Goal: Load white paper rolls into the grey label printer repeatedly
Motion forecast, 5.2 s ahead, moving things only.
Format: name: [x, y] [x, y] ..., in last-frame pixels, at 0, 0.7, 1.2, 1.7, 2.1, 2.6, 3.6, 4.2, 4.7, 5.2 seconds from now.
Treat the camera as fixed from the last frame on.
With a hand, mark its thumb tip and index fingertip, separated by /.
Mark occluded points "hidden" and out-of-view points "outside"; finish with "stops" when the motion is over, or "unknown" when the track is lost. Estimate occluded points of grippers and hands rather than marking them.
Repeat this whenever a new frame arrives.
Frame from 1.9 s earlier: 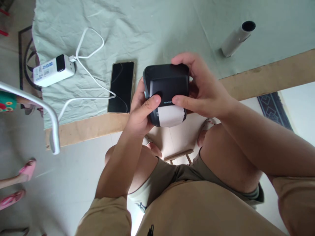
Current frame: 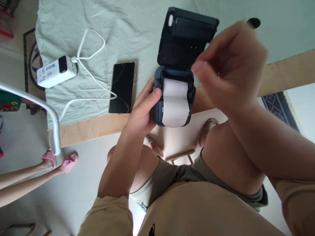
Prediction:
grey label printer: [174, 92] [174, 93] [169, 91] [170, 90] [170, 91] [170, 89] [172, 89] [169, 87] [170, 87] [160, 91]
thick white paper roll with small core: [175, 95] [182, 98] [227, 45] [211, 49] [201, 63] stops
thin white paper roll with wide core: [253, 24] [253, 24] [253, 24] [253, 24] [253, 24] [238, 34] [187, 68] [169, 86] [169, 92] [160, 116]
left hand: [159, 85]/[171, 79] [165, 87]/[171, 79] [145, 81]/[164, 83] [148, 81]/[164, 83] [150, 81]/[164, 83] [149, 83]/[163, 83] [156, 81]/[166, 78] [155, 83]/[162, 76] [169, 97]/[161, 72] [149, 85]/[157, 76]
right hand: [193, 65]/[202, 69] [184, 100]/[185, 83] [226, 37]/[223, 37] [197, 69]/[207, 38] [200, 68]/[206, 34] [228, 53]/[234, 18] [185, 85]/[187, 74] [179, 93]/[176, 97] [193, 62]/outside [176, 91]/[172, 53]

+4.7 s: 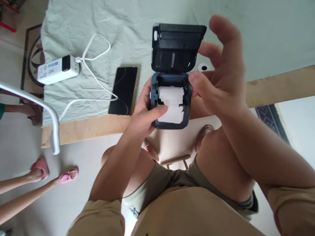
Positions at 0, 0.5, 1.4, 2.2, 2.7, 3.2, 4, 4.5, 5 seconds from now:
grey label printer: [171, 94] [162, 96] [164, 95] [162, 90] [166, 89] stops
thick white paper roll with small core: [203, 69] [203, 69] [203, 69] [203, 69] [203, 69] [203, 69] [203, 69] [199, 65] [199, 63]
thin white paper roll with wide core: [171, 100] [163, 118] [162, 113] [161, 104] [167, 94] [192, 80] [227, 61] stops
left hand: [170, 103]/[163, 80] [152, 90]/[159, 83] [135, 82]/[163, 82] [137, 80]/[161, 81] [146, 83]/[164, 83] [137, 81]/[165, 82] [139, 77]/[166, 80] [138, 79]/[167, 81] [142, 83]/[163, 83]
right hand: [193, 73]/[206, 22] [177, 98]/[175, 63] [171, 103]/[177, 64] [171, 86]/[183, 51] [175, 88]/[173, 87] unknown

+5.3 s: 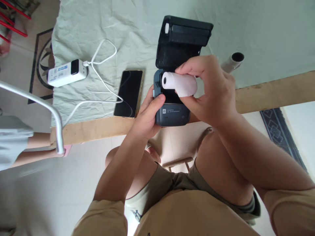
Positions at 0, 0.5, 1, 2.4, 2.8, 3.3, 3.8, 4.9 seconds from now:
grey label printer: [173, 93] [169, 92] [175, 94] [169, 100] [170, 100] [169, 100] [169, 99] [172, 97]
thick white paper roll with small core: [180, 84] [167, 96] [175, 105] [168, 123] [168, 124] [169, 122] [169, 121] [173, 99]
left hand: [162, 91]/[168, 81] [156, 92]/[166, 92] [173, 111]/[165, 82] [161, 97]/[167, 94] [162, 97]/[165, 96] [161, 98]/[166, 99] [157, 94]/[168, 95] [158, 92]/[168, 88]
right hand: [185, 88]/[177, 78] [174, 101]/[172, 105] [203, 62]/[213, 24] [174, 105]/[174, 76] [174, 105]/[174, 76] [173, 104]/[174, 76] [173, 103]/[175, 73] [207, 47]/[211, 50]

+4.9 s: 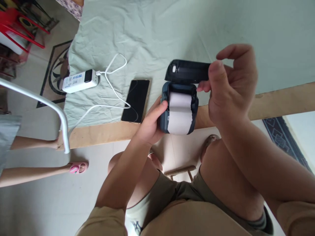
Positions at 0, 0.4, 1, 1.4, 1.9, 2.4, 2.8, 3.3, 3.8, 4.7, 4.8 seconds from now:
grey label printer: [179, 104] [180, 100] [173, 99] [173, 99] [173, 99] [173, 99] [178, 100] [178, 101] [177, 101] [176, 107] [176, 107]
thick white paper roll with small core: [180, 105] [183, 107] [218, 74] [204, 82] [203, 87] stops
thin white paper roll with wide core: [231, 77] [231, 77] [231, 77] [231, 77] [231, 77] [249, 63] [195, 90] [181, 98] [178, 108] [177, 128] [176, 129]
left hand: [166, 99]/[174, 96] [170, 100]/[178, 94] [152, 94]/[172, 92] [152, 94]/[170, 93] [153, 95]/[169, 93] [153, 94]/[171, 92] [160, 96]/[174, 96] [164, 98]/[175, 96] [176, 115]/[171, 99] [168, 110]/[171, 98] [168, 111]/[171, 100]
right hand: [212, 62]/[215, 64] [186, 102]/[183, 100] [223, 74]/[208, 77] [198, 94]/[204, 72] [226, 77]/[239, 54] [240, 70]/[250, 48] [186, 100]/[187, 80] [186, 95]/[187, 99] [206, 85]/[217, 50] [182, 118]/[188, 79] [181, 120]/[186, 81]

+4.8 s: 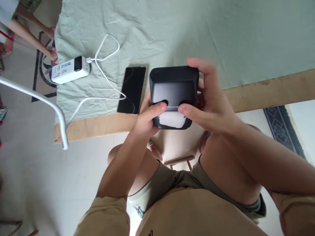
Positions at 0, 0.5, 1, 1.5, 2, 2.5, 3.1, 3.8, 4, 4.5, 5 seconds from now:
grey label printer: [173, 96] [173, 95] [175, 96] [160, 92] [167, 93] [170, 94] [169, 88] stops
thin white paper roll with wide core: [172, 119] [172, 118] [175, 119] [157, 106] [167, 110] [167, 111] [169, 89] [255, 8] [259, 27] [226, 54] [226, 54]
left hand: [165, 101]/[168, 88] [169, 100]/[169, 88] [170, 100]/[169, 86] [136, 81]/[162, 81] [145, 84]/[164, 85] [149, 82]/[165, 91] [149, 83]/[165, 80] [151, 82]/[167, 82] [148, 80]/[166, 79] [150, 80]/[169, 79] [151, 80]/[168, 80]
right hand: [179, 110]/[185, 64] [179, 108]/[185, 65] [180, 107]/[185, 65] [179, 99]/[175, 76] [178, 102]/[186, 55] [177, 103]/[184, 60] [175, 63]/[176, 69] [247, 26]/outside [245, 31]/[246, 31] [224, 60]/[232, 30] [196, 81]/[189, 60]

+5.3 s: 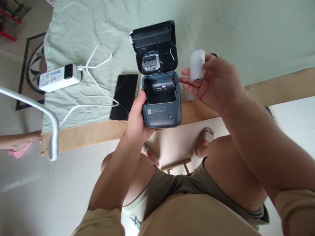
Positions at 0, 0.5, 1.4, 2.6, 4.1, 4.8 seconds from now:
grey label printer: [161, 94] [163, 95] [162, 95] [163, 99] [164, 103] [165, 103]
thick white paper roll with small core: [197, 65] [180, 74] [162, 106] [165, 117] [166, 125] [164, 123]
left hand: [143, 89]/[161, 89] [144, 89]/[162, 88] [160, 104]/[156, 91] [163, 109]/[155, 88] [155, 105]/[159, 90] [143, 98]/[151, 101]
right hand: [197, 69]/[193, 62] [180, 88]/[184, 70] [183, 79]/[182, 62] [172, 101]/[167, 86] [170, 109]/[165, 75] [175, 98]/[166, 74]

